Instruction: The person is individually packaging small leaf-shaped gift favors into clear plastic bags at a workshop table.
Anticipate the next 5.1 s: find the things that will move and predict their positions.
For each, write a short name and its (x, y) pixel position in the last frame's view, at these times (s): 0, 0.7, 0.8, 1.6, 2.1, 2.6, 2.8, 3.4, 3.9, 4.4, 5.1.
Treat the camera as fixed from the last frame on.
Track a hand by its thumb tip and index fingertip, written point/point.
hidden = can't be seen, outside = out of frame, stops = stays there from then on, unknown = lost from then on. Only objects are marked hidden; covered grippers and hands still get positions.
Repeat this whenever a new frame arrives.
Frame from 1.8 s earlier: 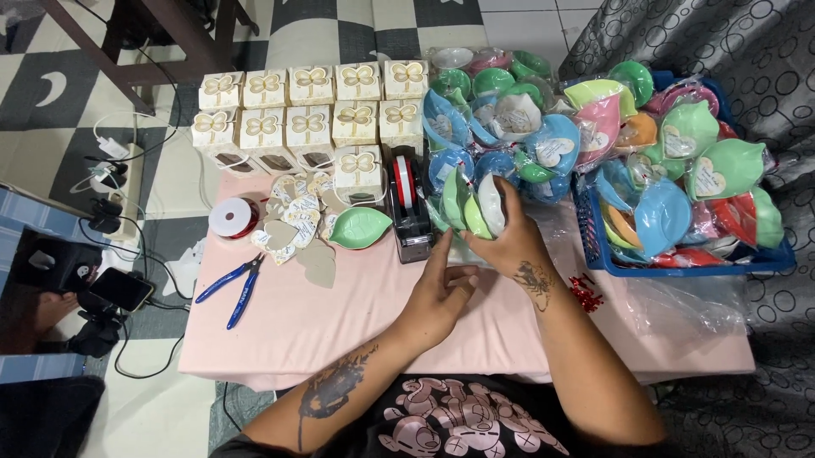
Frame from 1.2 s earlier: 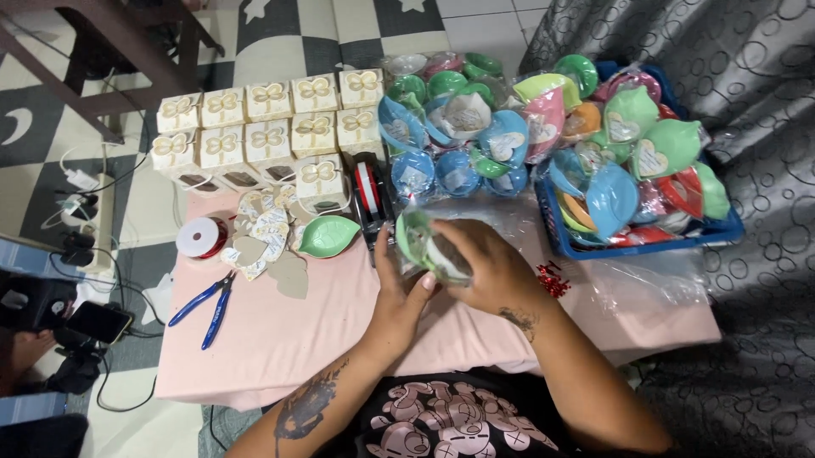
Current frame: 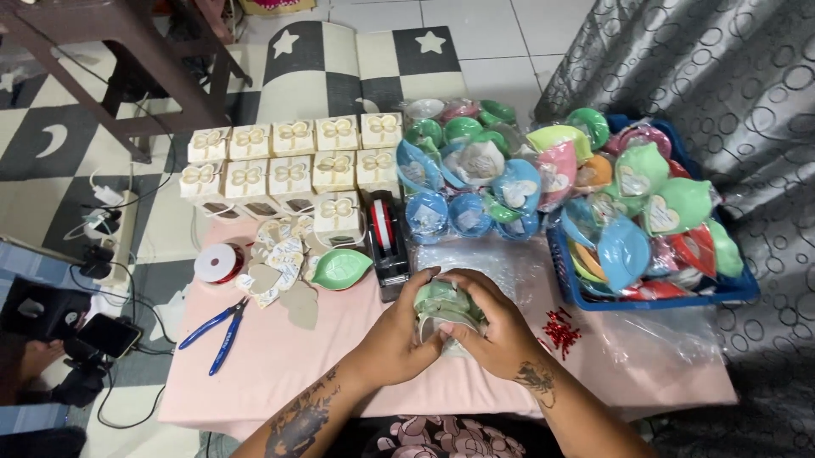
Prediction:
wrapped green leaf dishes: (443, 298) (315, 125) (314, 121) hidden hidden hidden hidden (330, 146) stops
wrapped lime leaf dish: hidden (333, 199) (333, 186) (347, 180) (362, 172) (414, 246) stops
wrapped white leaf dish: (446, 331) (327, 161) (328, 152) (364, 135) (377, 131) stops
left hand: (443, 335)/(430, 272) (319, 152)/(283, 132) (324, 140)/(288, 124) (351, 130)/(343, 91) (379, 123)/(369, 93) (373, 124)/(373, 107) (373, 125)/(373, 105) (485, 349)/(499, 346) (611, 314)/(630, 300) (640, 278)/(676, 232) (642, 275)/(650, 224)
right hand: (445, 322)/(446, 276) (425, 302)/(432, 237) (425, 305)/(431, 241) (420, 315)/(422, 254) (426, 318)/(424, 262) (426, 320)/(423, 264) (429, 321)/(427, 265) (575, 279)/(570, 258) (696, 207)/(726, 180) (691, 267)/(714, 215) (679, 264)/(678, 220)

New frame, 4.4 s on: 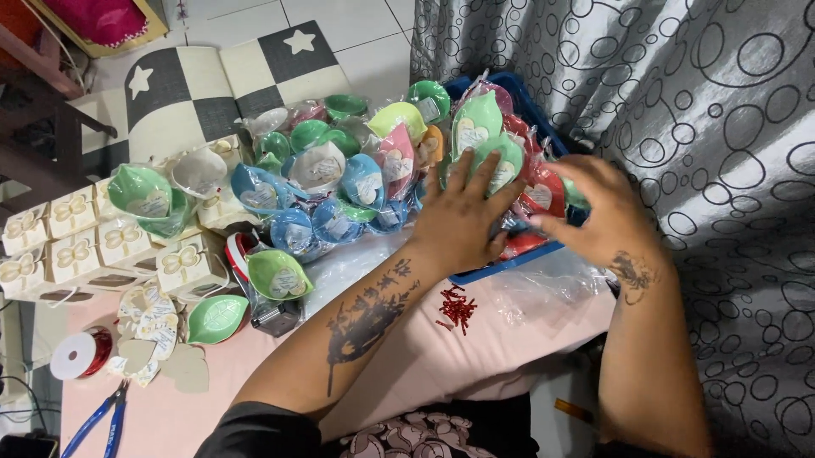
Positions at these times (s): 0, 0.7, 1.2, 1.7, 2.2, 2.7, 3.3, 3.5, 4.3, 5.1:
white leaf dish: hidden hidden hidden hidden (553, 220) (547, 224) (571, 203) (574, 177) (562, 180) (365, 356)
left hand: (503, 240)/(521, 186) (499, 238)/(494, 186) (500, 246)/(507, 203) (496, 239)/(516, 196) (509, 231)/(529, 214) (506, 233)/(526, 211) (519, 235)/(543, 194) (527, 234)/(544, 186) (479, 292)/(480, 245) (338, 359)/(356, 323)
right hand: (538, 219)/(544, 162) (529, 217)/(514, 176) (587, 181)/(566, 170) (559, 212)/(557, 197) (558, 223)/(554, 208) (552, 225)/(553, 222) (588, 202)/(583, 199) (594, 182)/(590, 182) (586, 190)/(577, 190) (365, 359)/(367, 322)

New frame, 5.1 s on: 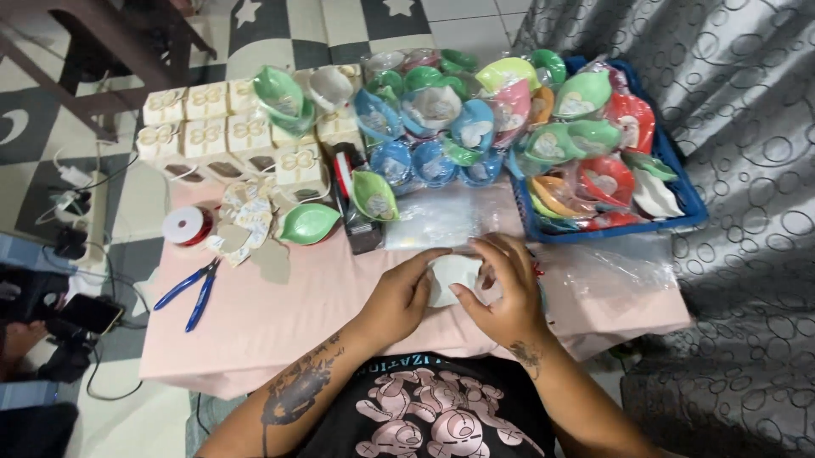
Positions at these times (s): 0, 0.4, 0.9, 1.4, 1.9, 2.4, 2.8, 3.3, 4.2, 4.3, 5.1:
white leaf dish: (455, 279) (457, 280) (455, 284) (454, 286) (455, 284) (458, 286) (457, 285) (463, 264) (452, 262) (453, 261) (443, 267)
clear plastic bag: hidden hidden hidden hidden hidden hidden (412, 245) (387, 266) (391, 267) (390, 268) (401, 275)
left hand: (425, 278)/(447, 251) (409, 259)/(421, 241) (422, 228)/(426, 234) (444, 222)/(445, 225) (441, 253)/(443, 234) (431, 246)/(432, 239) (405, 237)/(408, 237) (356, 260)/(358, 269) (370, 271)/(374, 277) (371, 275)/(374, 280) (394, 294)/(395, 298)
right hand: (457, 279)/(471, 244) (469, 266)/(464, 257) (465, 268)/(460, 261) (463, 269)/(457, 263) (463, 270)/(457, 262) (465, 270)/(460, 262) (466, 271)/(465, 256) (475, 257)/(485, 242) (470, 258)/(467, 239) (474, 257)/(469, 237) (467, 257)/(456, 240)

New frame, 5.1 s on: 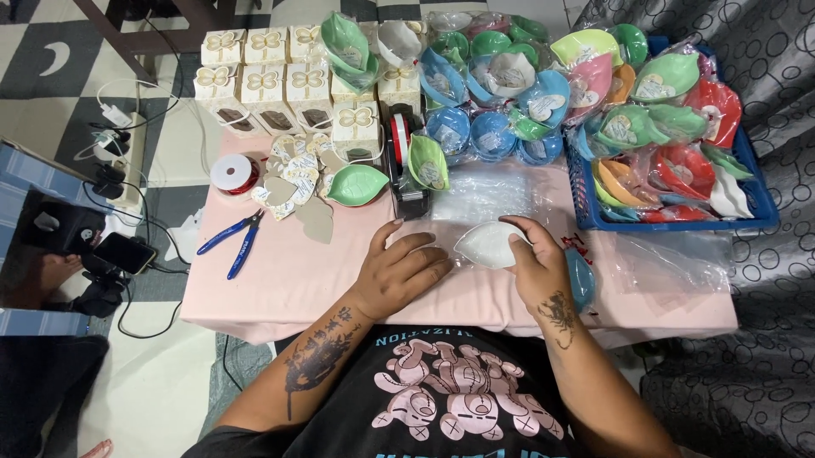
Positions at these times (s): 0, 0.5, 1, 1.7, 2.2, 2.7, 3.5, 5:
white leaf dish: (490, 244) (492, 243) (461, 234) (441, 252) (441, 262) (440, 268) (438, 255) (418, 244)
clear plastic bag: (456, 246) (447, 246) (446, 250) (438, 253) (445, 254) (449, 260) (446, 254) (430, 243)
left hand: (447, 264)/(446, 268) (463, 292)/(453, 259) (422, 248)/(434, 229) (439, 254)/(439, 225) (438, 254)/(443, 230) (437, 257)/(452, 238) (331, 236)/(323, 225) (402, 237)/(413, 225)
right hand: (518, 237)/(507, 218) (508, 237)/(510, 210) (490, 231)/(502, 202) (471, 243)/(468, 233) (471, 238)/(466, 235) (484, 228)/(470, 228) (479, 234)/(472, 229) (511, 216)/(504, 226)

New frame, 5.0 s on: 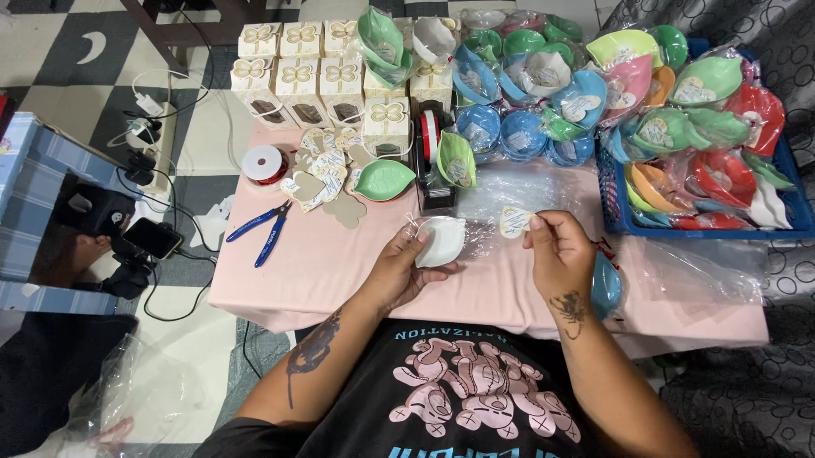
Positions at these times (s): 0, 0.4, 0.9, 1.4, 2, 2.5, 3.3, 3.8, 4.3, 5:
blue leaf dish: (606, 285) (606, 285) (606, 285) (606, 285) (595, 283) (590, 278) (509, 178) stops
white leaf dish: (441, 240) (449, 247) (454, 248) (456, 250) (440, 239) (442, 242) (442, 240) (466, 263) (474, 263) (450, 283)
clear plastic bag: (452, 240) (460, 244) (463, 246) (464, 246) (451, 239) (452, 242) (453, 240) (470, 258) (474, 258) (458, 273)
heart-shaped paper tag: (513, 221) (504, 235) (498, 239) (472, 246) (439, 239) (440, 242) (441, 242) (464, 266) (477, 267) (449, 287)
left hand: (425, 233)/(436, 222) (432, 238)/(443, 225) (447, 245)/(453, 227) (449, 248)/(456, 226) (430, 241)/(441, 228) (429, 241)/(438, 227) (430, 242)/(438, 227) (438, 257)/(455, 237) (473, 238)/(478, 241) (465, 252)/(471, 253)
right hand: (538, 217)/(529, 226) (524, 223)/(517, 232) (520, 229)/(512, 235) (508, 235)/(501, 220) (582, 275)/(593, 244) (578, 302)/(598, 256) (532, 196)/(529, 179) (499, 243)/(496, 241) (493, 227)/(510, 194) (477, 247)/(473, 238)

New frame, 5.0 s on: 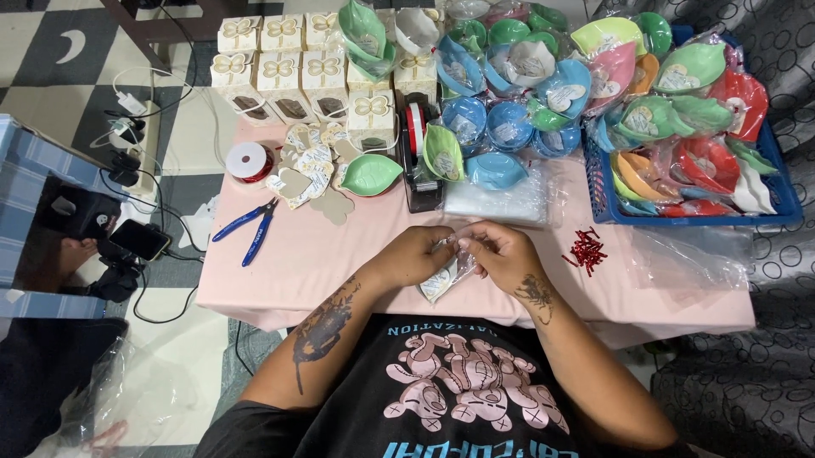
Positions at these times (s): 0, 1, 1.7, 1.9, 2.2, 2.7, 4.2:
white leaf dish: (439, 277) (433, 278) (420, 272) (420, 273) (420, 276) (429, 279) (425, 265)
clear plastic bag: (447, 267) (441, 270) (434, 265) (434, 266) (433, 268) (436, 272) (432, 257)
heart-shaped paper tag: (438, 281) (432, 279) (419, 274) (418, 275) (419, 278) (429, 282) (424, 269)
right hand: (465, 240)/(461, 231) (469, 240)/(461, 241) (467, 263)/(455, 237) (459, 270)/(452, 249) (453, 272)/(453, 265) (460, 252)/(468, 244) (463, 239)/(470, 232)

